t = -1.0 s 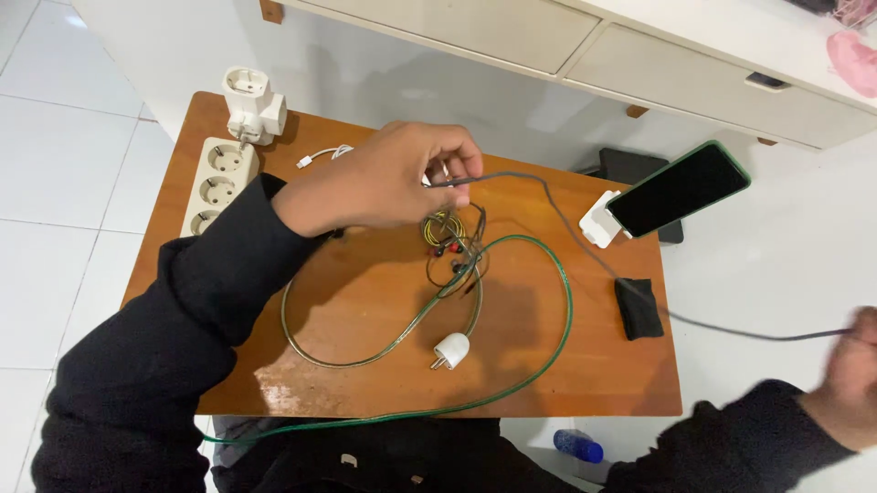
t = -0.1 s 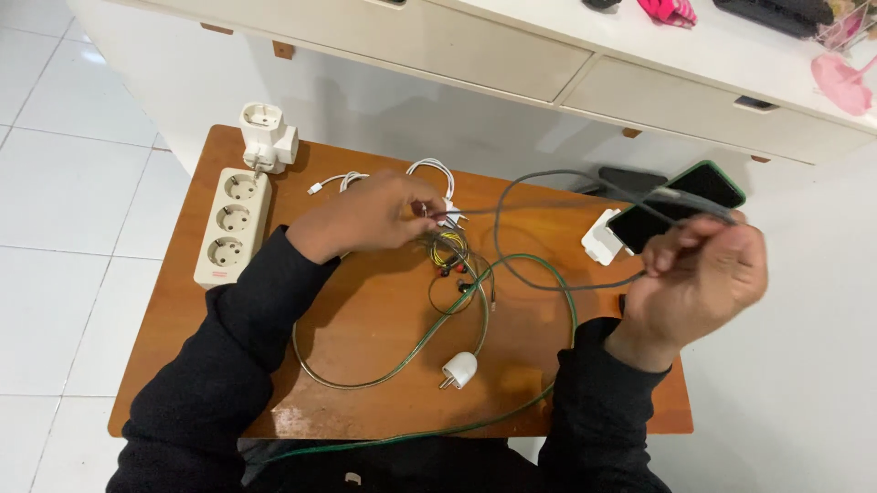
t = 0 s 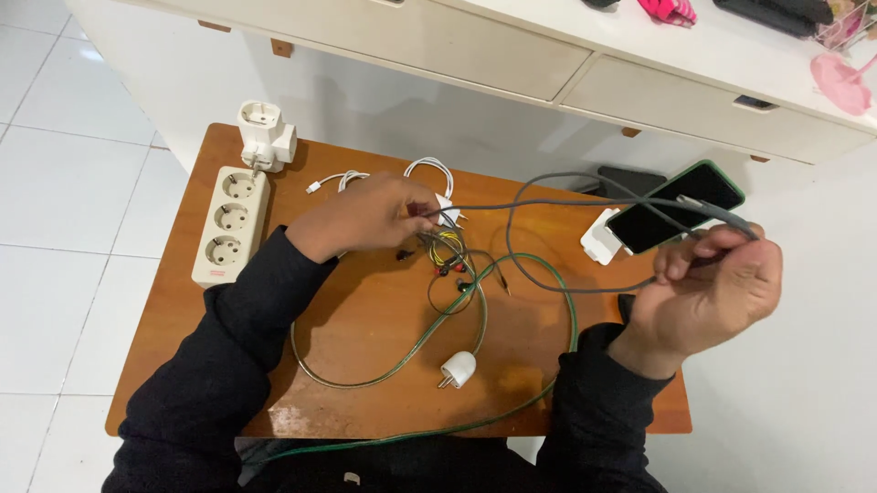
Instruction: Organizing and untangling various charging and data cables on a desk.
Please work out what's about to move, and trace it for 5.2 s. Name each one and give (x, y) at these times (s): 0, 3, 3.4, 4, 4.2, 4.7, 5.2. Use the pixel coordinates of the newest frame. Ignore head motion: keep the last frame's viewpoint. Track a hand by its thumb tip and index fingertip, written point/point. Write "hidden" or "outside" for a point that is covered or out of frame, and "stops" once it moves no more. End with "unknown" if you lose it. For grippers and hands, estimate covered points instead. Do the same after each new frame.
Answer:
gray USB cable: (603, 203) (445, 275) (414, 298) (361, 308) (317, 298) (379, 317) (370, 302)
left hand: (428, 227)/(433, 218) (37, 216)/(32, 212) (13, 218)/(17, 212) outside outside (315, 198)/(316, 166) (282, 82)/(263, 73)

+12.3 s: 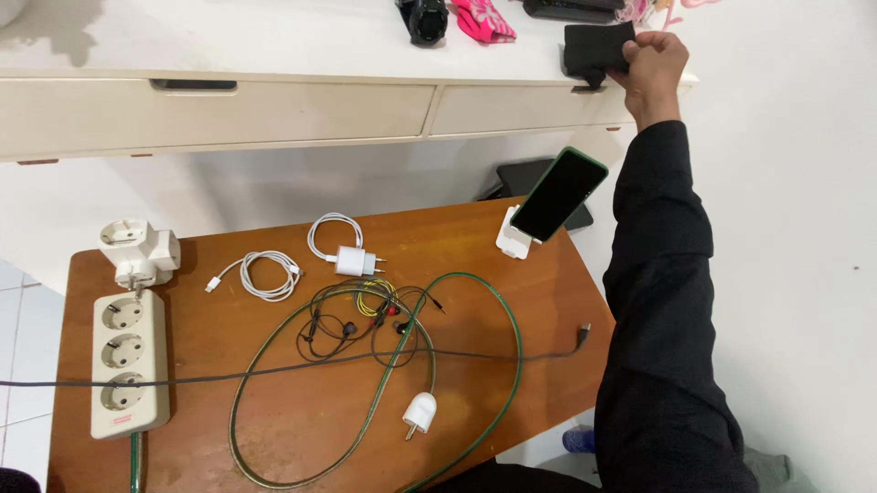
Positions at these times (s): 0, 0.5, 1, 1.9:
gray USB cable: hidden hidden (265, 366) (212, 413)
black folded cloth: (598, 49) (586, 68) (586, 68) hidden
right hand: (628, 43)/(637, 35) (622, 50)/(622, 44) (533, 327)/(524, 309) (252, 328)/(240, 305)

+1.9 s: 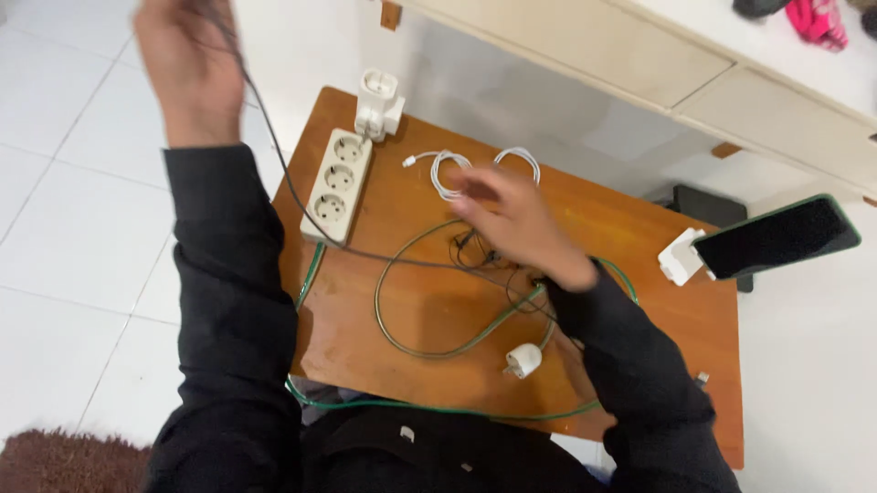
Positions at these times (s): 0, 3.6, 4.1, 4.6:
gray USB cable: (377, 256) (492, 242) (470, 239) (450, 239)
right hand: (457, 204)/(452, 182) (764, 332)/(752, 337) (797, 363)/(789, 366) (769, 373)/(763, 370)

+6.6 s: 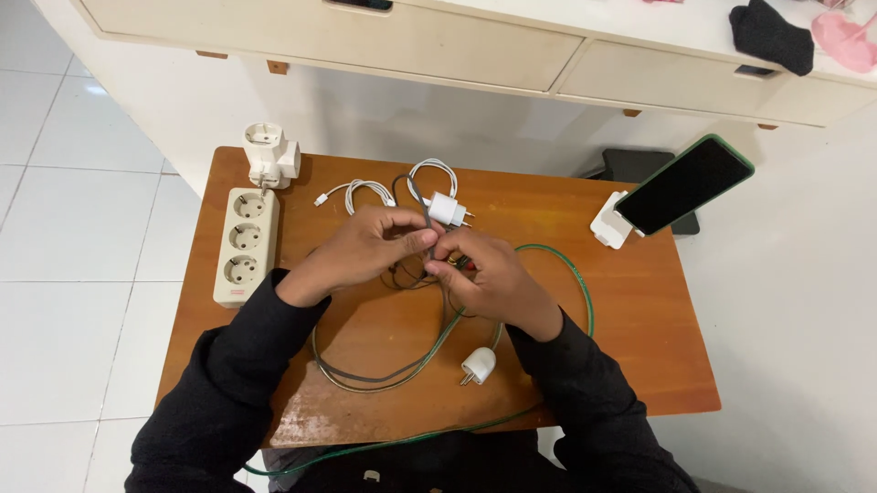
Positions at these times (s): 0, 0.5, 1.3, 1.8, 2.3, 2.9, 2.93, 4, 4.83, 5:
gray USB cable: (430, 253) (430, 274) (430, 261) (446, 269) (448, 255) (425, 221) (424, 220) (436, 280) (430, 258) (439, 269)
left hand: (431, 238)/(441, 243) (423, 258)/(423, 281) (429, 239)/(431, 223) (436, 259)/(420, 282) (430, 238)/(417, 270) (355, 183)/(340, 223) (358, 185)/(341, 224) (455, 248)/(445, 252) (422, 209)/(411, 249) (433, 221)/(423, 259)
right hand: (430, 270)/(440, 254) (444, 223)/(460, 166) (421, 275)/(420, 261) (448, 263)/(438, 239) (467, 238)/(455, 237) (553, 188)/(551, 187) (555, 187)/(554, 186) (448, 284)/(455, 278) (446, 254)/(437, 234) (451, 242)/(441, 239)

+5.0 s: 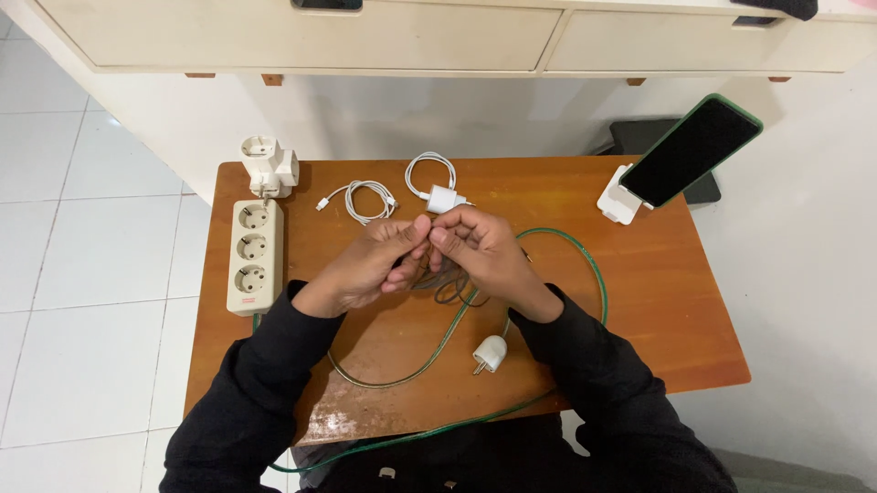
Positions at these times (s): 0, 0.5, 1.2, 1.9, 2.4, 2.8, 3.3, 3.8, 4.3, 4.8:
gray USB cable: (426, 263) (428, 262) (422, 245) (361, 182) (365, 200) (398, 204) (439, 243) (411, 238) (380, 205) (342, 188)
left hand: (415, 216)/(409, 255) (418, 214)/(411, 249) (395, 200)/(392, 238) (316, 153)/(328, 190) (332, 186)/(360, 197) (418, 219)/(419, 212) (439, 239)/(432, 267) (378, 183)/(375, 231) (326, 164)/(335, 214) (268, 178)/(320, 195)
right hand: (435, 235)/(426, 233) (439, 224)/(427, 223) (428, 231)/(414, 213) (437, 212)/(436, 188) (397, 278)/(390, 221) (411, 283)/(401, 267) (451, 243)/(449, 234) (453, 219)/(438, 205) (456, 209)/(447, 195) (414, 254)/(404, 228)

